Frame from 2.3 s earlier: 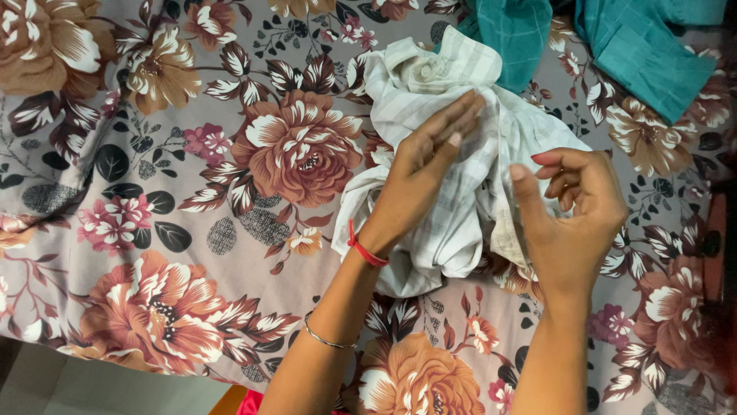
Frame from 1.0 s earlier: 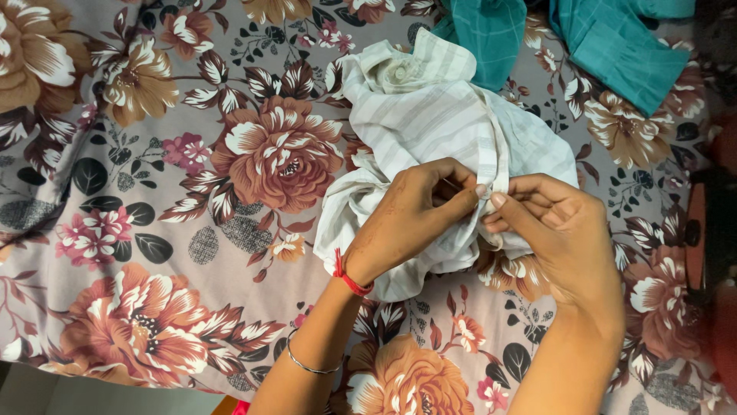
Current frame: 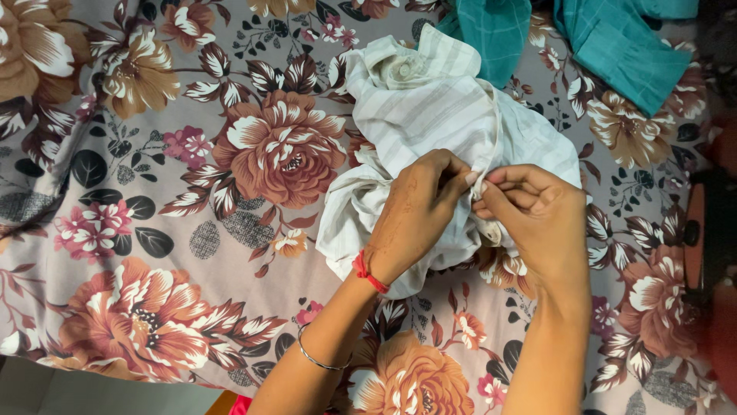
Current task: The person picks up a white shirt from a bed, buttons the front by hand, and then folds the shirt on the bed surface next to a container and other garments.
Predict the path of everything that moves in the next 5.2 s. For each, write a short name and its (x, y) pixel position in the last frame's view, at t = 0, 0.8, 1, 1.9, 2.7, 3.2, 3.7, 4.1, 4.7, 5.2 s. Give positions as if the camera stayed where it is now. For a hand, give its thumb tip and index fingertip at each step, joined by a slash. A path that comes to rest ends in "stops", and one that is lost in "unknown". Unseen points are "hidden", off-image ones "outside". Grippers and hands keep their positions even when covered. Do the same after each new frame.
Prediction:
white striped shirt: (451, 148) (452, 141) (450, 136) (461, 145) (460, 131) (458, 139) (461, 135) (464, 134) (451, 139) (449, 138)
left hand: (471, 175)/(462, 178) (470, 160)/(458, 172) (475, 160)/(464, 171) (474, 169)/(484, 193) (457, 153)/(464, 151) (494, 183)/(496, 182) (498, 176)/(458, 167) (467, 166)/(450, 140) (488, 174)/(479, 183) (488, 177)/(479, 173)
right hand: (488, 190)/(490, 182) (479, 180)/(484, 173) (491, 180)/(488, 175) (541, 160)/(538, 164) (514, 181)/(529, 179) (524, 175)/(519, 179) (518, 169)/(512, 177) (519, 167)/(513, 176) (510, 177)/(506, 183) (522, 183)/(505, 184)

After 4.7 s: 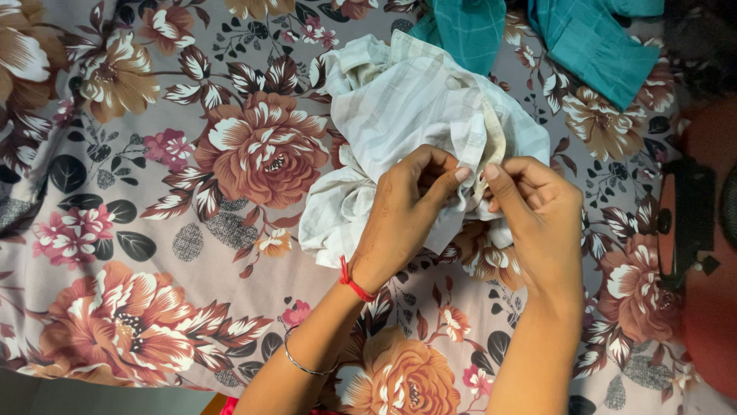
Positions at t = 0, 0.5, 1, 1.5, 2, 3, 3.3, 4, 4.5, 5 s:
white striped shirt: (428, 136) (426, 135) (429, 134) (426, 138) (425, 140) (428, 133) (430, 138) (444, 139) (448, 141) (452, 145)
left hand: (465, 170)/(457, 179) (466, 173)/(456, 169) (456, 170)/(449, 169) (463, 165)/(449, 179) (466, 171)/(454, 180) (471, 185)/(462, 183) (381, 111)/(388, 105) (411, 151)/(441, 104) (453, 176)/(438, 138) (424, 148)/(456, 125)
right hand: (487, 173)/(485, 179) (500, 179)/(484, 180) (467, 186)/(471, 181) (466, 182)/(476, 183) (480, 187)/(485, 176) (498, 174)/(498, 170) (500, 170)/(512, 159) (475, 195)/(493, 150) (527, 155)/(532, 166) (491, 177)/(507, 174)

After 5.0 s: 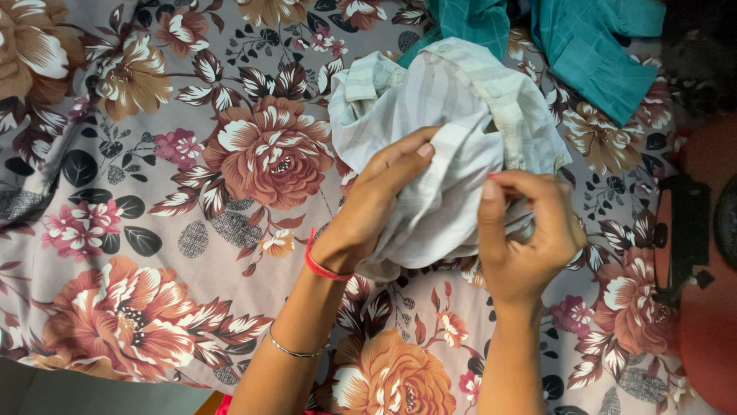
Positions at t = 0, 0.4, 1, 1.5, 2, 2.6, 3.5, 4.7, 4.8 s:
white striped shirt: (451, 152) (455, 153) (448, 156) (451, 146) (451, 146) (452, 148) (447, 141) (436, 141) (436, 140)
left hand: (426, 154)/(456, 134) (444, 157)/(472, 128) (430, 142)/(437, 133) (463, 202)/(467, 176) (466, 162)/(452, 176) (468, 172)/(445, 170) (462, 164)/(468, 170) (381, 114)/(399, 124) (389, 117)/(407, 122)
right hand: (488, 181)/(503, 179) (460, 193)/(479, 207) (488, 184)/(535, 179) (491, 188)/(493, 181) (484, 182)/(493, 182) (493, 174)/(485, 171) (482, 174)/(481, 171) (441, 179)/(462, 163) (441, 189)/(454, 162)

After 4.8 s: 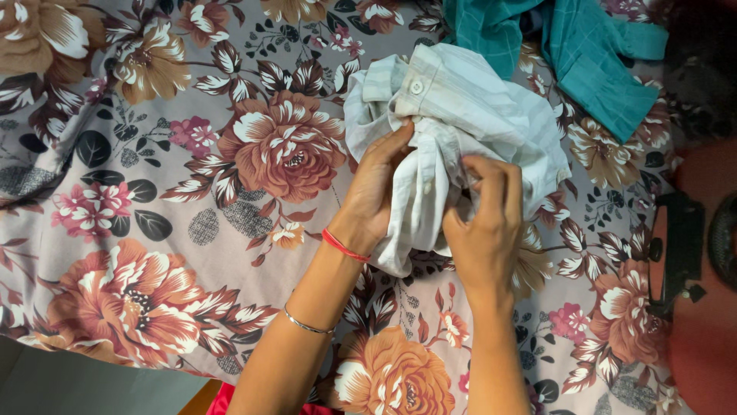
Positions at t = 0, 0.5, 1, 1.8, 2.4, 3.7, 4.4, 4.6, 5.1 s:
left hand: (407, 123)/(423, 129) (406, 119)/(417, 133) (448, 138)/(450, 142) (457, 160)/(459, 168) (457, 157)/(472, 170) (472, 167)/(458, 155) (477, 176)/(456, 162) (470, 169)/(462, 161) (468, 172)/(458, 159)
right hand: (454, 195)/(469, 169) (447, 201)/(450, 191) (443, 190)/(450, 187) (504, 193)/(499, 186) (519, 196)/(513, 193) (489, 182)/(479, 176) (473, 186)/(485, 181) (475, 185)/(484, 179) (479, 187)/(485, 181)

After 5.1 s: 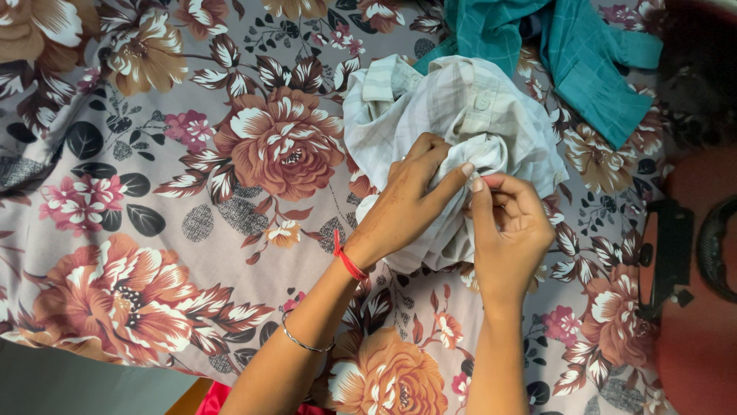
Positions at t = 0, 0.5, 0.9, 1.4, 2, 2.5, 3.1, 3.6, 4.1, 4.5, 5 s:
white striped shirt: (457, 152) (462, 154) (462, 154) (456, 146) (463, 155) (459, 158) (457, 168) (456, 172) (457, 171) (451, 177) (444, 186)
left hand: (467, 172)/(457, 158) (472, 181)/(458, 171) (446, 149)/(460, 154) (386, 125)/(411, 116) (424, 153)/(443, 123) (425, 162)/(441, 127) (464, 217)/(484, 210) (472, 236)/(487, 238) (459, 211)/(474, 219) (353, 88)/(365, 80) (400, 129)/(374, 95)
right hand: (478, 187)/(484, 182) (497, 187)/(482, 180) (520, 181)/(497, 181) (537, 179)/(525, 183) (541, 197)/(553, 176) (545, 206)/(546, 197) (542, 199)/(526, 187) (510, 191)/(506, 177) (502, 191)/(496, 180) (472, 204)/(457, 195) (477, 220)/(455, 213)

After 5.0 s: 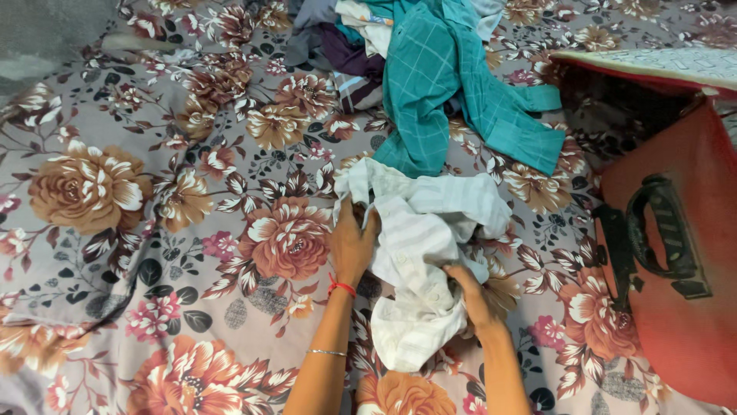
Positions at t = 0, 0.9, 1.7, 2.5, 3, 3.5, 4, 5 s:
white striped shirt: (419, 247) (430, 264) (431, 268) (433, 267) (418, 271) (416, 271) (415, 274) (408, 278)
left hand: (372, 214)/(349, 195) (360, 211)/(329, 194) (388, 242)/(398, 231) (371, 201)/(343, 201) (355, 211)/(347, 206) (351, 205)/(338, 195) (336, 229)/(340, 227) (333, 245)/(332, 229)
right hand: (452, 267)/(437, 265) (493, 256)/(476, 246) (488, 239)/(484, 265) (404, 213)/(410, 220) (428, 223)/(426, 222) (421, 219)/(416, 209) (419, 232)/(412, 228) (393, 258)/(390, 248)

